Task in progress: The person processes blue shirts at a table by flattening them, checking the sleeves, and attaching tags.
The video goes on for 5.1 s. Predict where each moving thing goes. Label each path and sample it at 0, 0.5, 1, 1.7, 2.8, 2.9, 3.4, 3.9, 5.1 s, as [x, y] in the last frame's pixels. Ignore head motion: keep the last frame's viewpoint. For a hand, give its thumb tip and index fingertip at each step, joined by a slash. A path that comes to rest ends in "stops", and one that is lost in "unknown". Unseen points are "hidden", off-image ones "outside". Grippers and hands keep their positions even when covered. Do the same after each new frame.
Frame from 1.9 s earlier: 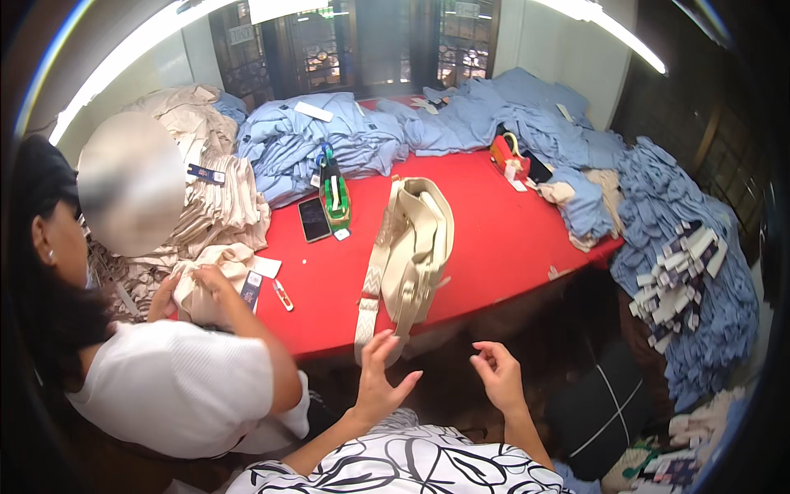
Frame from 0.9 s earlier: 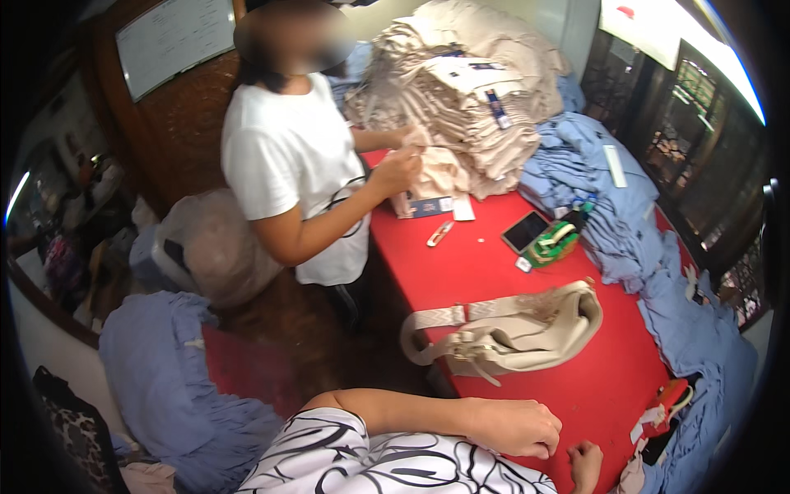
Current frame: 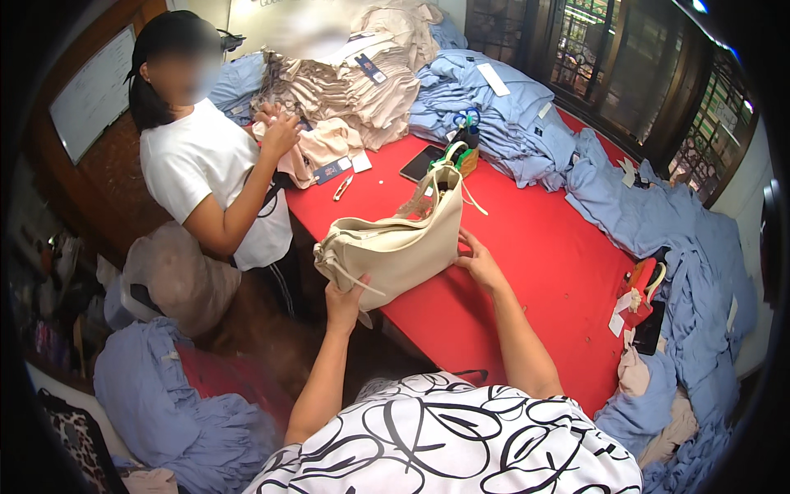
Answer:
cream handbag: [397, 247] [250, 328] [154, 323] [70, 330] [91, 391] stops
blue buttoned shirt: [475, 84] [475, 84] [475, 84] [475, 84] [475, 84] [475, 84] [475, 84] [475, 84] [478, 49]
left hand: [368, 276]/[360, 264] [223, 364]/[209, 352] [148, 360]/[144, 356] [71, 373]/[66, 377] [97, 388]/[98, 404] [100, 344]/[94, 359] [238, 251]/[203, 227] [527, 236]/[533, 228] [499, 42]/[494, 38]
right hand: [453, 261]/[455, 225] [403, 307]/[394, 277] [354, 322]/[345, 301] [306, 306]/[305, 298] [253, 311]/[257, 306] [259, 309]/[263, 303] [392, 294]/[394, 282] [517, 294]/[518, 292] [514, 297]/[514, 293]

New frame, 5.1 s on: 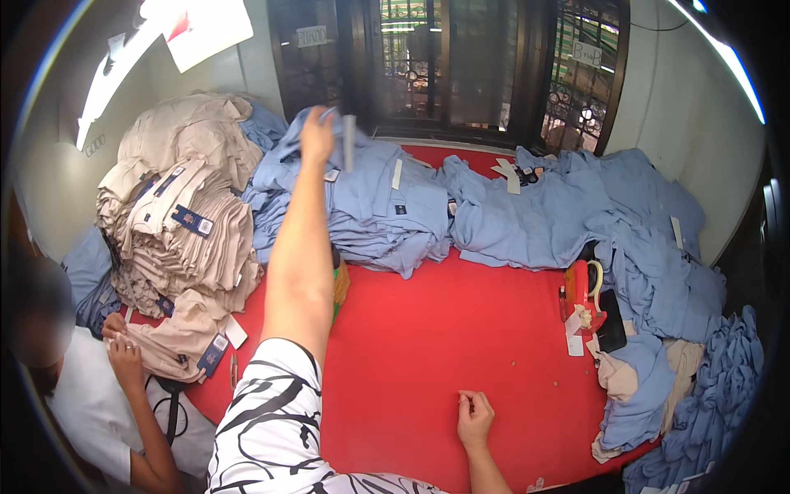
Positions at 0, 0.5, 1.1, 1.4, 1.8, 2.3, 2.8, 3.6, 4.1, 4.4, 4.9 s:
blue buttoned shirt: [311, 146] [494, 377] outside outside outside outside [432, 492] [436, 431] [435, 424] [428, 425] [427, 429]
left hand: [332, 125]/[326, 121] [477, 351]/[476, 339] outside unknown
right hand: [469, 397]/[467, 394] [542, 377]/[542, 357] outside outside outside outside [590, 421]/[600, 399] [491, 375]/[504, 353] [492, 373]/[511, 351] [493, 375]/[510, 353] [497, 378]/[510, 355]

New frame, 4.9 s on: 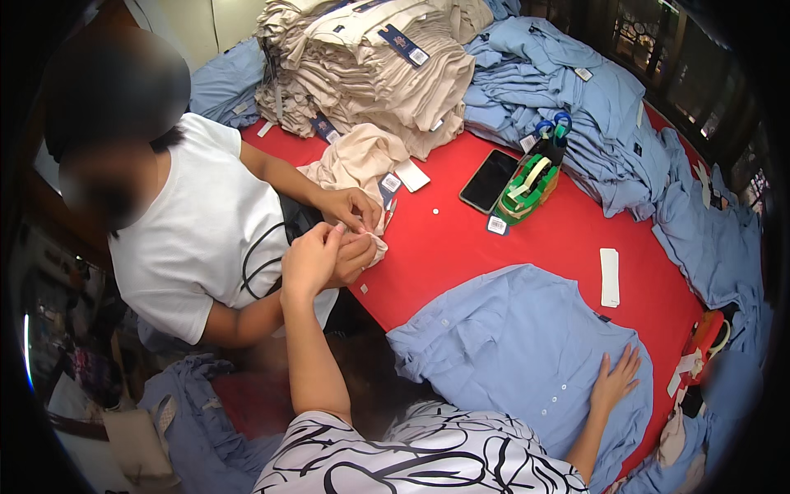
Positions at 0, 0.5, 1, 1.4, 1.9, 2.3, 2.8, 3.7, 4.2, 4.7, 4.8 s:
beige shirt: [358, 170] [358, 170] [364, 184] [359, 190] [395, 211] [411, 218] [418, 226] [406, 223] [402, 217] [400, 226] [404, 227]
left hand: [340, 230]/[332, 238] [350, 232]/[351, 234] [373, 246]/[366, 241] [409, 251]/[410, 239] [487, 251]/[486, 246] [525, 270]/[527, 262] [518, 277]/[527, 267] [486, 273]/[495, 271] [477, 275]/[477, 268] [467, 285]/[471, 271] [472, 292]/[475, 276]
right hand: [610, 359]/[632, 345] [410, 251]/[402, 241] [398, 256]/[408, 250] [414, 270]/[429, 245] [508, 276]/[503, 258] [550, 276]/[539, 260] [530, 266]/[527, 255] [505, 281]/[503, 290] [491, 283]/[488, 276] [474, 336]/[464, 317] [488, 330]/[485, 313]

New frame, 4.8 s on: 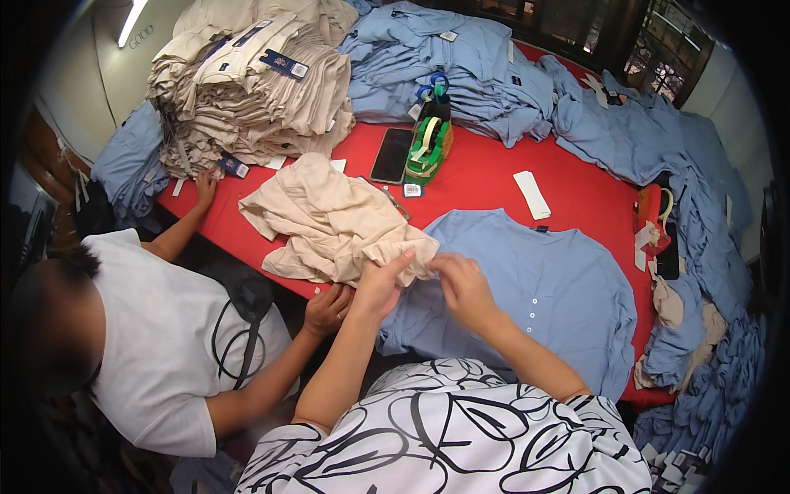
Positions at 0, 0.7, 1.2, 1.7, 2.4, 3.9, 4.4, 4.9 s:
left hand: [411, 251]/[408, 237] [430, 262]/[420, 266] [419, 247]/[427, 248] [440, 260]/[435, 240] [415, 240]/[422, 236] [429, 250]/[426, 243] stops
right hand: [441, 277]/[430, 263] [440, 261]/[442, 257] [434, 278]/[441, 263] [448, 247]/[440, 242] [455, 254]/[455, 258] [441, 251]/[432, 242] [434, 257]/[425, 250] [433, 253]/[424, 249]

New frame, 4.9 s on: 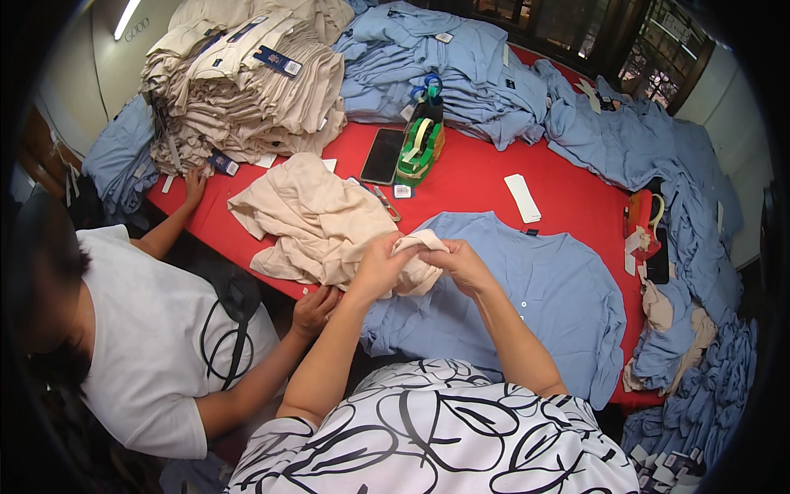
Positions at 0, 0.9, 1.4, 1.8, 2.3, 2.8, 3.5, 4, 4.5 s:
blue buttoned shirt: [509, 304] [509, 304] [509, 304] [509, 304] [509, 304] [509, 304] [517, 306] [528, 302] [527, 301]
beige shirt: [321, 225] [317, 229] [320, 227] [304, 222] [296, 212] [311, 219] [375, 207] stops
left hand: [415, 249]/[414, 248] [411, 251]/[420, 247] [419, 256]/[423, 252] [413, 254]/[417, 247] [243, 164]/[263, 150] [264, 175]/[284, 173] [485, 230]/[481, 210] [523, 252]/[527, 236] [528, 250]/[530, 245]
right hand: [423, 256]/[414, 251] [422, 255]/[413, 250] [424, 254]/[415, 250] [420, 250]/[411, 246] [484, 239]/[477, 226] [461, 273]/[462, 273] [571, 250]/[573, 244] [556, 254]/[561, 246] [543, 258]/[547, 253]

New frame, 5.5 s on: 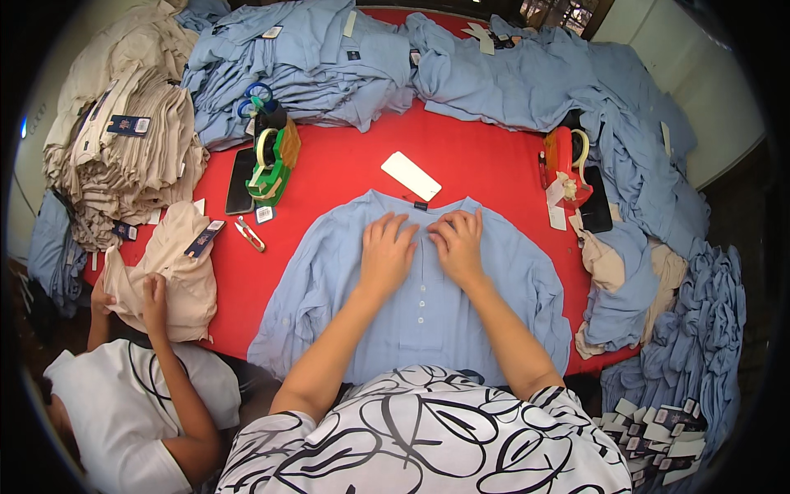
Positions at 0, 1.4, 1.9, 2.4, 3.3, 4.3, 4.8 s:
blue buttoned shirt: [420, 299] [419, 301] [427, 272] [426, 272] [427, 278] [412, 280] [401, 285]
left hand: [414, 249]/[416, 226] [426, 287]/[426, 252] [415, 213]/[397, 175] [285, 294]/[267, 274] [435, 272]/[426, 228] [290, 286]/[269, 274] [235, 284]/[227, 291]
right hand: [432, 236]/[432, 230] [461, 226]/[465, 208] [458, 197]/[477, 166] [420, 310]/[421, 282] [439, 243]/[440, 235] [441, 274]/[428, 257] [339, 259]/[355, 195]

